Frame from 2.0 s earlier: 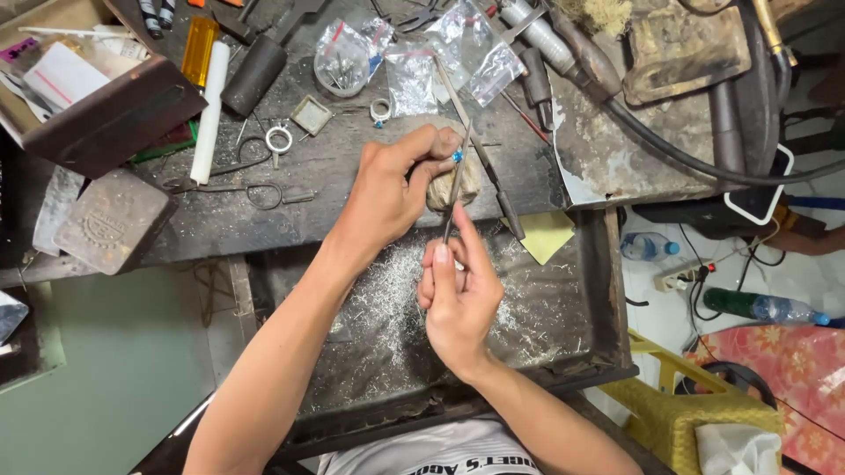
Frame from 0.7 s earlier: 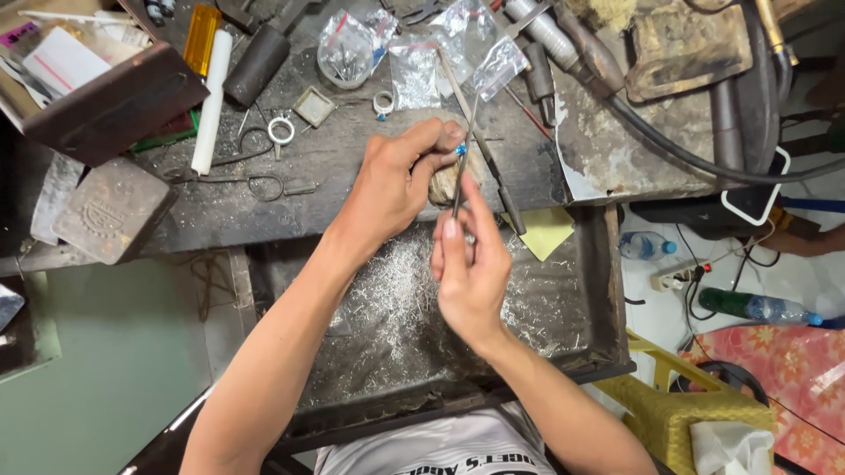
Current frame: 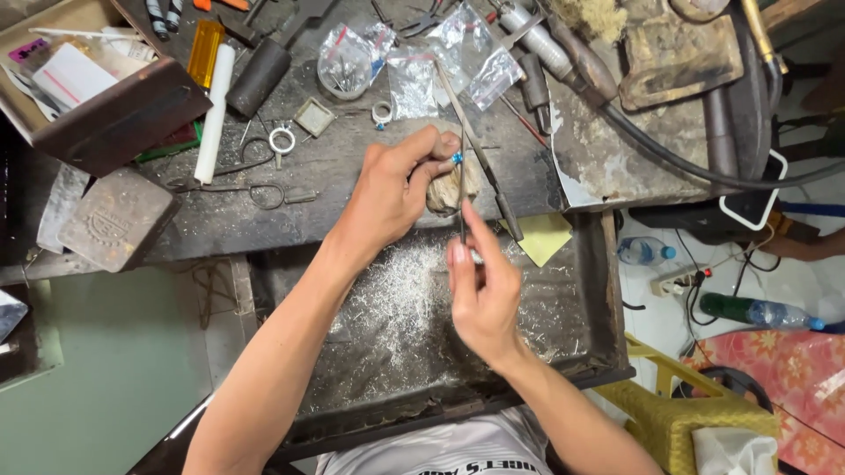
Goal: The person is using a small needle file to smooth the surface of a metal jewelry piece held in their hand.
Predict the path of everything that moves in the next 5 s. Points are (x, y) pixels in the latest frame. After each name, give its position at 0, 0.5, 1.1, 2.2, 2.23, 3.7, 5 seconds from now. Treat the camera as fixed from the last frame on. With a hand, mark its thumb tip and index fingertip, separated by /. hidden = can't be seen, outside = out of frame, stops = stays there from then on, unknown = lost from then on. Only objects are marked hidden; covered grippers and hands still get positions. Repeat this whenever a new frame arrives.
small needle file: (462, 193) (467, 171) (488, 162) (480, 162) (480, 163) (486, 172) (490, 177)
metal ring with blue stone: (457, 158) (458, 156) (452, 144) (471, 150) (471, 150) (477, 152) (480, 161)
left hand: (454, 161)/(449, 171) (452, 160)/(448, 163) (460, 151)/(459, 129) (468, 161)/(477, 138) (467, 160)/(477, 138) (468, 151)/(478, 151) (466, 160)/(476, 157)
right hand: (461, 252)/(464, 207) (480, 225)/(470, 183) (494, 214)/(501, 171) (490, 217)/(490, 176) (490, 217)/(491, 176) (502, 227)/(493, 193) (505, 228)/(496, 193)

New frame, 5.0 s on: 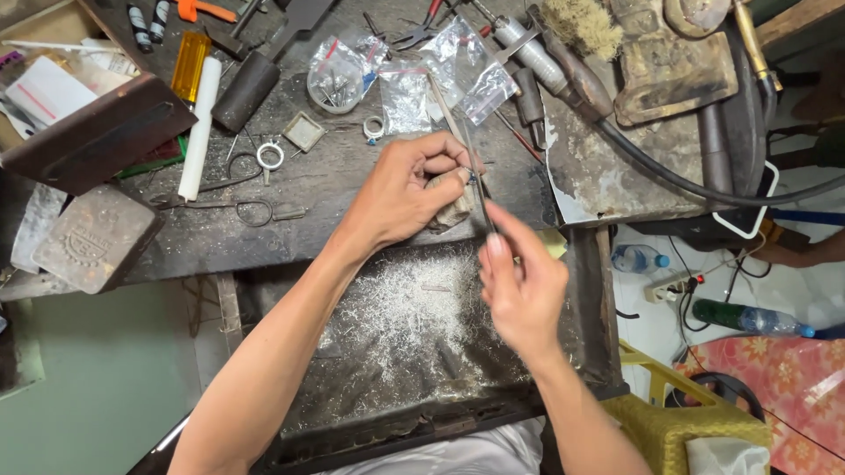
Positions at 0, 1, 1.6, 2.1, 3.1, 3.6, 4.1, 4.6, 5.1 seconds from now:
small needle file: (481, 193) (476, 189) (473, 181) (471, 213) (473, 174) (469, 166) (474, 180) (481, 206) (476, 196)
right hand: (496, 244)/(486, 209) (482, 252)/(478, 215) (469, 238)/(473, 196) (469, 275)/(475, 235) (494, 219)/(482, 182) (494, 207)/(477, 172) (499, 225)/(483, 192) (495, 264)/(487, 227) (482, 260)/(480, 220)

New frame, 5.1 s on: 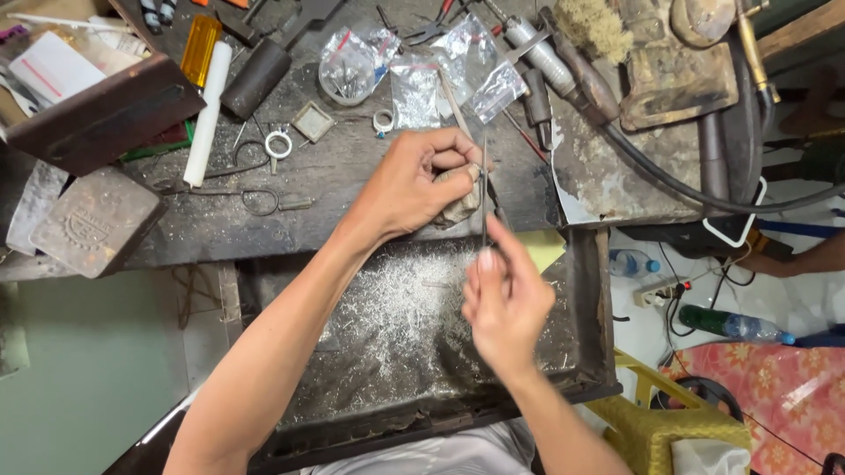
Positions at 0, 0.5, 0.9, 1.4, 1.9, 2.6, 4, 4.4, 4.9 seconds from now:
small needle file: (485, 195) (483, 165) (482, 169) (480, 187) (483, 212) (483, 182) (492, 196) (488, 199) (481, 166)
right hand: (488, 258)/(487, 218) (481, 219)/(487, 175) (476, 223)/(487, 182) (477, 251)/(481, 211) (485, 275)/(486, 236) (498, 229)/(488, 191) (514, 243)/(499, 207) (503, 253)/(495, 215) (486, 223)/(486, 179)

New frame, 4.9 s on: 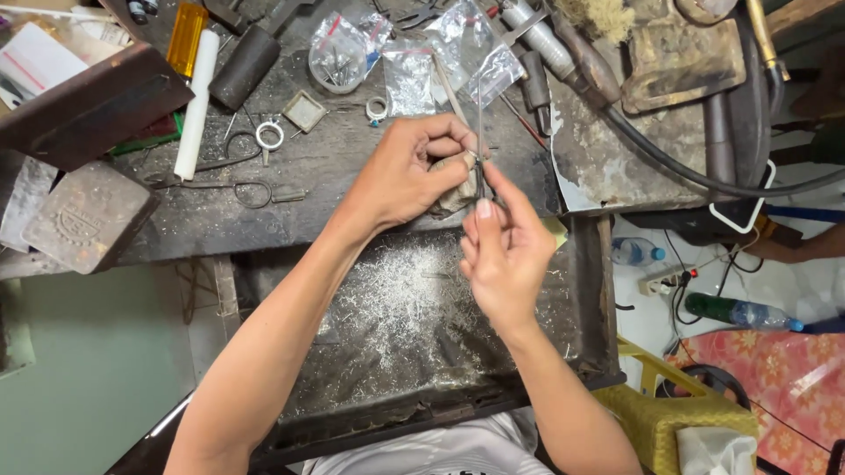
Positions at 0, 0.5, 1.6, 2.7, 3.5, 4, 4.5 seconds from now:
small needle file: (479, 153) (474, 174) (481, 181) (475, 158) (475, 156) (488, 171) (478, 164)
right hand: (485, 212)/(484, 167) (463, 239)/(475, 194) (487, 242)/(484, 201) (501, 195)/(483, 162) (512, 199)/(489, 170) (530, 210)/(509, 185) (505, 205)/(485, 171)

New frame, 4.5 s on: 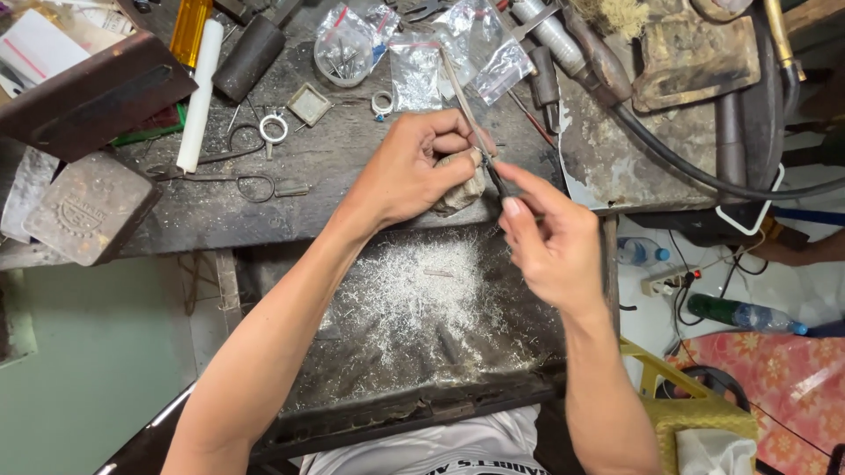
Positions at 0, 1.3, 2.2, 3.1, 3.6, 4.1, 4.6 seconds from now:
small needle file: (487, 161) (485, 172) (487, 178) (490, 184) (491, 194) (493, 196) (498, 190)
right hand: (514, 204)/(495, 169) (469, 239)/(486, 192) (486, 244)/(488, 199) (500, 245)/(494, 201) (493, 256)/(495, 213) (505, 254)/(500, 213) (516, 245)/(506, 205)

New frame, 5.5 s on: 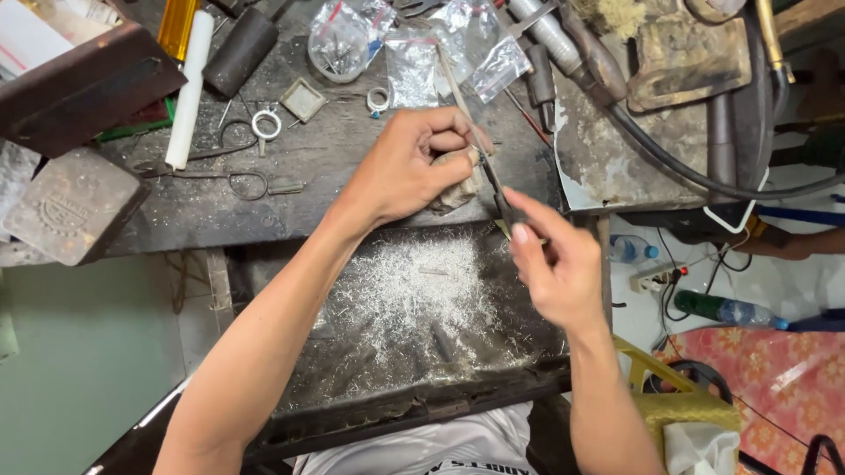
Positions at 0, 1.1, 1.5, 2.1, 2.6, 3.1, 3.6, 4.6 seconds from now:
small needle file: (495, 182) (484, 154) (483, 153) (487, 182) (484, 162) (471, 189) (485, 170) (491, 174)
right hand: (522, 232)/(506, 200) (517, 188)/(493, 159) (510, 194)/(489, 163) (498, 242)/(493, 199) (478, 220)/(489, 172) (451, 251)/(471, 204) (487, 228)/(489, 187) (518, 180)/(501, 129)

